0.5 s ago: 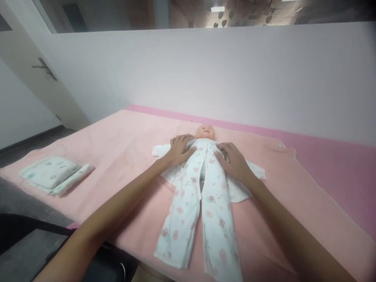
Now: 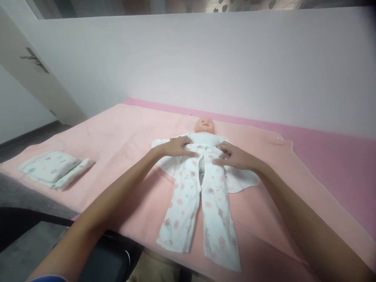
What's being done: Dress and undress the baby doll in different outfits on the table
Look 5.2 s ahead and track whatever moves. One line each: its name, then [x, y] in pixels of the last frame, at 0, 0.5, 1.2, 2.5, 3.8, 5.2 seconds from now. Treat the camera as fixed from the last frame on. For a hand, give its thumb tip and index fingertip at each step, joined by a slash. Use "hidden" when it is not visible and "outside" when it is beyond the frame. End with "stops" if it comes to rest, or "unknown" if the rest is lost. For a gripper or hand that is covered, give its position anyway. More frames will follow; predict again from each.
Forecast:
white patterned baby pants: [203, 192] [203, 203] [203, 214] [202, 226] [202, 236] [202, 241]
left hand: [198, 154]/[192, 150] [200, 172]/[192, 162] [196, 199]/[192, 171] [192, 217]/[190, 181] [187, 251]/[186, 213] [190, 255]/[184, 225]
right hand: [213, 161]/[225, 156] [216, 183]/[220, 168] [219, 209]/[219, 175] [214, 209]/[221, 180] [216, 259]/[224, 229] [211, 254]/[221, 239]

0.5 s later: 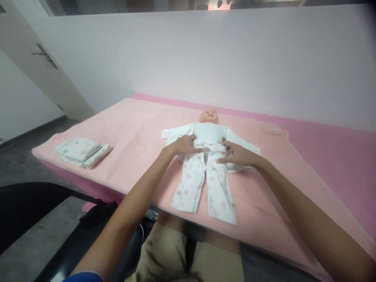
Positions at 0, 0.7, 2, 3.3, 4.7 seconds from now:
white patterned baby pants: [207, 174] [206, 185] [206, 194] [205, 202] [205, 206]
left hand: [204, 153]/[196, 146] [200, 173]/[197, 153] [197, 187]/[195, 161] [194, 209]/[193, 182] [196, 212]/[191, 193]
right hand: [217, 161]/[221, 151] [219, 181]/[220, 157] [215, 181]/[221, 161] [216, 215]/[223, 195] [212, 212]/[220, 203]

